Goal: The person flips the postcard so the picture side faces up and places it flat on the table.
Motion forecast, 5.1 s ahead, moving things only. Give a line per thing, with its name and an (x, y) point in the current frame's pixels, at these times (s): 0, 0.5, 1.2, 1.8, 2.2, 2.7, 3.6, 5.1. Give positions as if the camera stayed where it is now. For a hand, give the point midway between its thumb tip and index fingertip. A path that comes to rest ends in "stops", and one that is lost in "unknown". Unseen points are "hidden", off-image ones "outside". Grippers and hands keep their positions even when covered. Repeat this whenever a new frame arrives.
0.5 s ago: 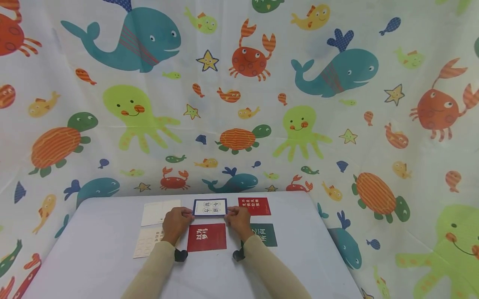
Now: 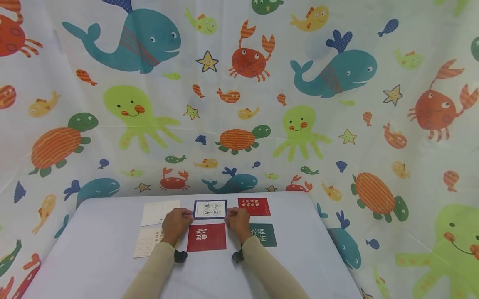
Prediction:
left hand: (186, 217) (181, 216) (170, 213) (160, 215) (153, 217) (145, 216) (134, 220) (140, 215)
right hand: (221, 213) (218, 212) (209, 210) (200, 210) (194, 210) (187, 211) (176, 215) (178, 214)

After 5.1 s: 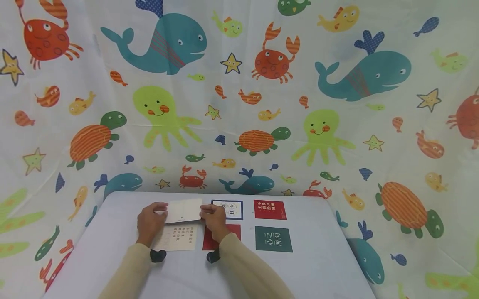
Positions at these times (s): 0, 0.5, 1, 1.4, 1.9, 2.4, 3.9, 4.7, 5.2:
blue postcard with white back: (183, 210) (184, 208) (183, 205) (183, 205) (185, 206) (185, 202) stops

